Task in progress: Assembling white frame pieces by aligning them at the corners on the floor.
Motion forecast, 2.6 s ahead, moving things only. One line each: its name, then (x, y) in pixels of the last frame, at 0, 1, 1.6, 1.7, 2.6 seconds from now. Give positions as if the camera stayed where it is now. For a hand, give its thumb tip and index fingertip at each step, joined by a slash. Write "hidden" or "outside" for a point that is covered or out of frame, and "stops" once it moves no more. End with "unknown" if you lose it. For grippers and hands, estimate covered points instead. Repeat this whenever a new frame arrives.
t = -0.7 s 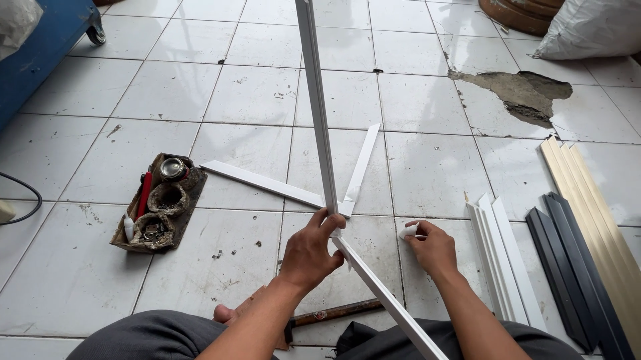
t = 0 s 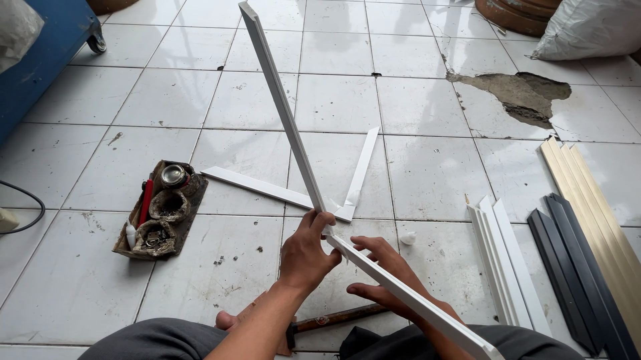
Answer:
white L-shaped frame piece: (330, 235) (345, 254) (346, 254) (346, 254) (354, 237)
left hand: (334, 253)/(331, 222) (324, 213)/(324, 220) (325, 213)/(325, 221) (325, 213)/(324, 220) (346, 243)/(352, 210)
right hand: (344, 293)/(350, 240) (386, 235)/(375, 237) (386, 236)/(378, 239) (386, 235)/(378, 238) (380, 227)/(366, 227)

